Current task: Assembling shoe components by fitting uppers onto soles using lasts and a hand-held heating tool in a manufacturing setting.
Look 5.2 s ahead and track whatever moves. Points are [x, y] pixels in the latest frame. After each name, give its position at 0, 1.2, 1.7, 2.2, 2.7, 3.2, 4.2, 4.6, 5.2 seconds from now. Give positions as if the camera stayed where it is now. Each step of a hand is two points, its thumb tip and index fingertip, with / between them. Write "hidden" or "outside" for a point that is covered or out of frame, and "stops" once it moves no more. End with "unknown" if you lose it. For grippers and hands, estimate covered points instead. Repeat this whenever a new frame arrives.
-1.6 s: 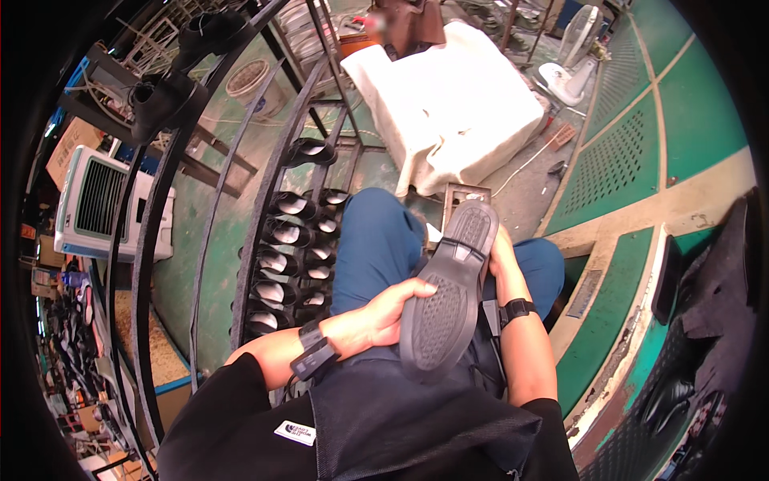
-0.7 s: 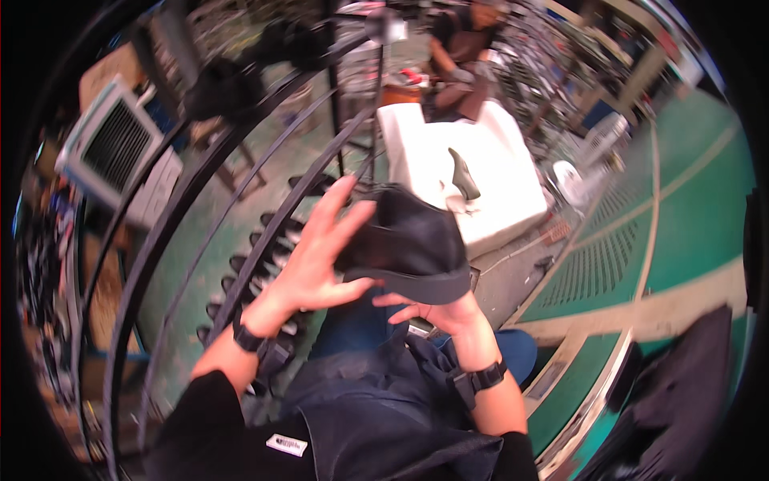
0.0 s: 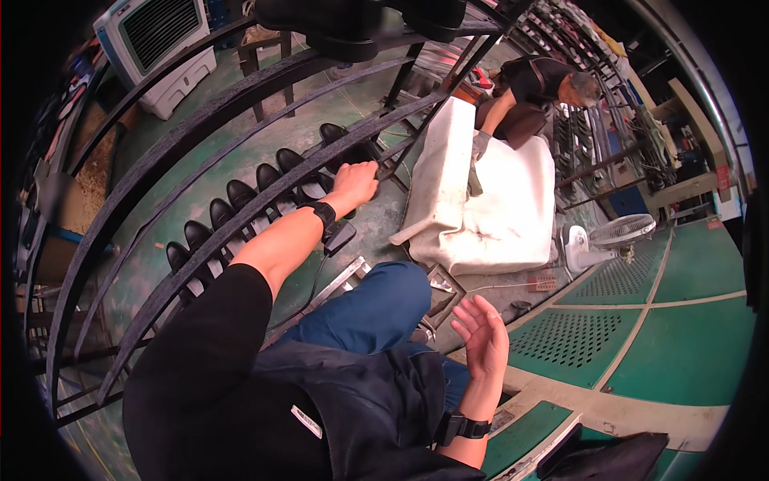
black leather shoe: hidden outside outside [436, 385] [404, 351] [402, 357] [417, 350] [416, 366] [418, 365]
left hand: [375, 185]/[370, 175] [403, 240]/[413, 232] [486, 392]/[514, 385] [440, 365]/[449, 366] [420, 319]/[419, 308] [460, 308]/[457, 321] [418, 302]/[442, 325] [405, 306]/[435, 329] [406, 357]/[421, 319]
right hand: [491, 311]/[476, 297] outside outside [504, 381]/[496, 366] [456, 320]/[448, 310] [461, 320]/[445, 308] [487, 322]/[459, 307] [490, 324]/[461, 308] [458, 326]/[440, 320]

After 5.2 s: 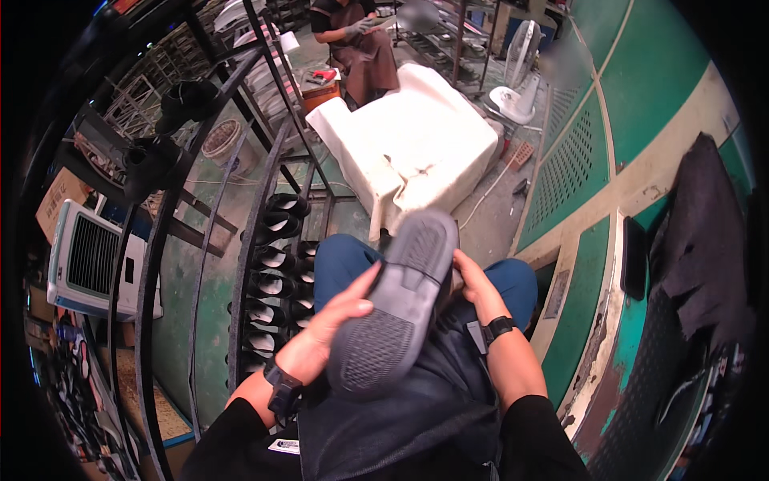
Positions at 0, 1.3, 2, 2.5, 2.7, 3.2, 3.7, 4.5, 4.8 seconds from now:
black leather shoe: [394, 303] [212, 239] stops
green shoe last: [454, 281] [358, 132] hidden hidden hidden hidden hidden hidden hidden
black leather shoe: hidden hidden [682, 369] [674, 384] [666, 407] [506, 323] [402, 308] [388, 312] [399, 301]
left hand: [363, 304]/[377, 269] [241, 232]/[232, 229] [266, 224]/[259, 213] [406, 263]/[413, 255] [449, 301]/[460, 294] [469, 329]/[496, 296] [381, 285]/[406, 294] [399, 217]/[415, 231] [396, 248]/[416, 261]
right hand: [444, 247]/[429, 256] [405, 190]/[391, 185] [696, 364]/[695, 382] [684, 377]/[678, 384] [680, 414]/[675, 409] [616, 291]/[586, 251] [438, 242]/[426, 246] [407, 237]/[400, 238] [436, 220]/[416, 232]

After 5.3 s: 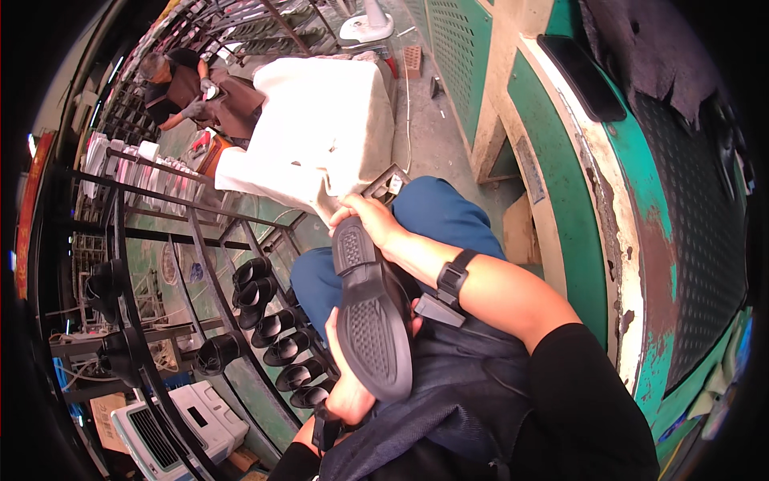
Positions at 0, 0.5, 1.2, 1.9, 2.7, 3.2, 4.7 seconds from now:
black leather shoe: [370, 307] [387, 301] [273, 359] [238, 406] hidden hidden [237, 380]
green shoe last: hidden [418, 245] [234, 167] [234, 167] hidden hidden hidden
left hand: [330, 310]/[381, 287] [313, 334]/[363, 305] [277, 435]/[247, 374] [254, 386]/[244, 394] [295, 292]/[293, 281] [308, 266]/[304, 257] [509, 275]/[504, 150]
right hand: [345, 198]/[334, 226] [385, 209]/[381, 219] [286, 222]/[286, 248] [281, 346]/[287, 350] [644, 47]/[627, 41] [700, 130]/[701, 119] [700, 161]/[711, 118]

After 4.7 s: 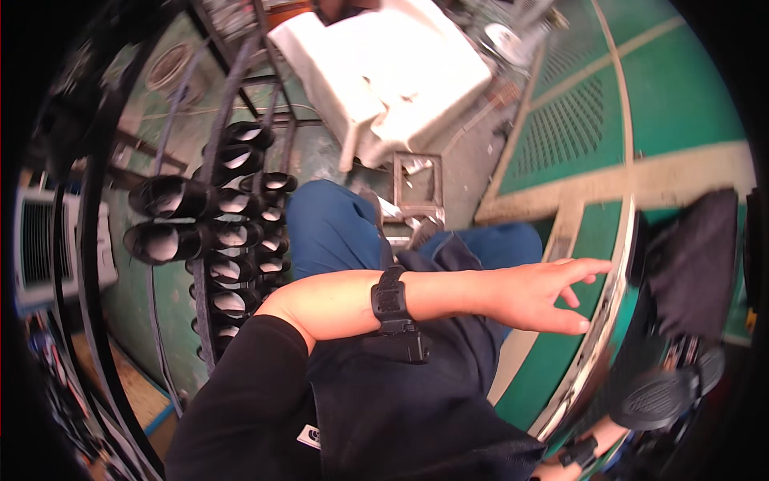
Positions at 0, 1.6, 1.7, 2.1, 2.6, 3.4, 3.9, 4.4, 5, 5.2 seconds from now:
black leather shoe: [664, 387] [405, 282] [404, 281] [405, 286] [424, 242] [429, 254] [419, 285] [300, 189] [296, 284] [288, 302]
green shoe last: hidden hidden hidden hidden hidden hidden hidden [439, 176] [365, 71] [365, 71]
left hand: [579, 332]/[603, 265] [424, 187]/[432, 201] [424, 188]/[432, 202] [437, 195]/[449, 208] [402, 200]/[440, 195] [393, 207]/[436, 221] [403, 268]/[400, 247] [282, 328]/[352, 233] [307, 343]/[209, 273] [334, 304]/[307, 296]
right hand: [655, 344]/[678, 331] [438, 206]/[422, 211] [437, 207]/[423, 212] [438, 215]/[427, 217] [479, 171]/[442, 177] [486, 173]/[457, 177] [447, 179]/[439, 181] [509, 242]/[445, 242] [353, 209]/[306, 251] [319, 267]/[297, 265]

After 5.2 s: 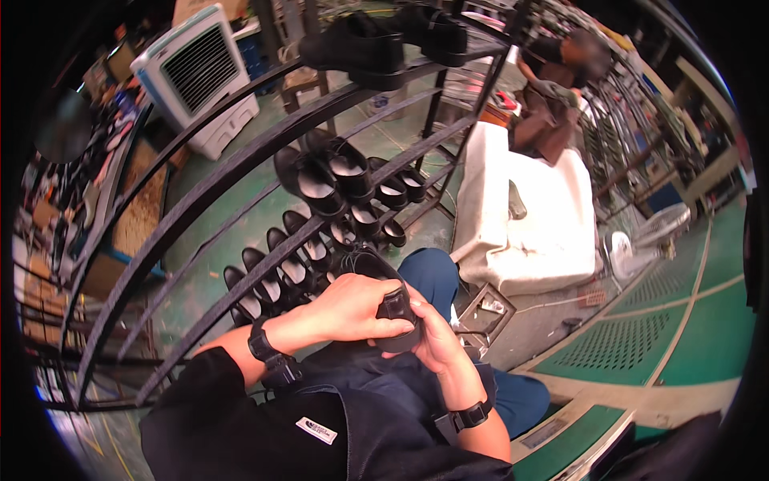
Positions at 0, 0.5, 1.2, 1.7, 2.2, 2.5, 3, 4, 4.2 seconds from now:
black leather shoe: [382, 298] [267, 207] hidden hidden [276, 207] stops
black leather shoe: hidden hidden outside outside hidden hidden hidden [471, 361] [447, 360]
left hand: [412, 328]/[391, 307] [300, 232]/[286, 227] [396, 215]/[398, 209] [453, 269]/[453, 267] [447, 273]/[447, 269] [453, 276]/[452, 272] [472, 289]/[472, 286] [466, 334]/[474, 356] [452, 333]/[459, 350]
right hand: [415, 298]/[392, 285] [447, 301]/[434, 291] [635, 385]/[627, 368] unknown

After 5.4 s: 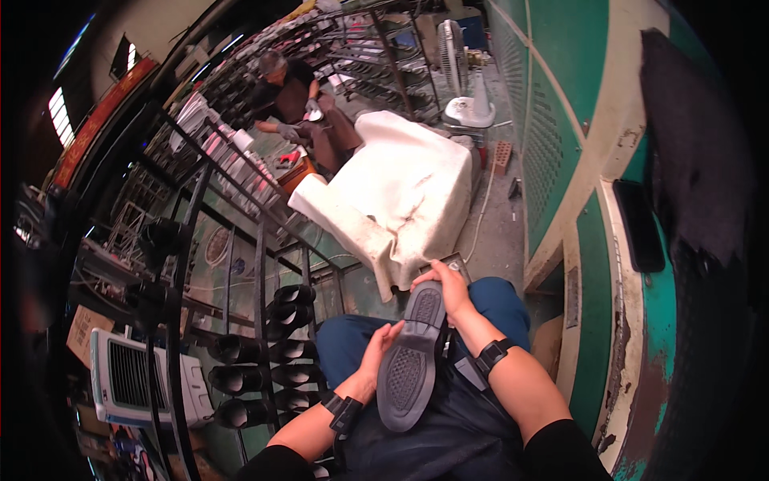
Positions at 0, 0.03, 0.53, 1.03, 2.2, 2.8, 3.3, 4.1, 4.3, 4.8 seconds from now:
black leather shoe: [411, 357] [408, 357] [395, 368] [419, 371] [293, 453] [231, 434] stops
left hand: [393, 325]/[418, 323] [394, 331]/[418, 329] [408, 383]/[421, 364] [362, 373]/[408, 364] [298, 425]/[286, 427] [255, 410]/[239, 396] [339, 337]/[337, 327] [348, 328]/[348, 322] [357, 326]/[358, 322] [476, 388]/[505, 323]
right hand: [435, 260]/[415, 282] [436, 260]/[416, 284] [416, 265]/[397, 286] [445, 289]/[438, 294] [334, 409]/[331, 406] [368, 312]/[365, 314] [726, 215]/[713, 210] [724, 222]/[741, 242] [725, 224]/[732, 245] unknown

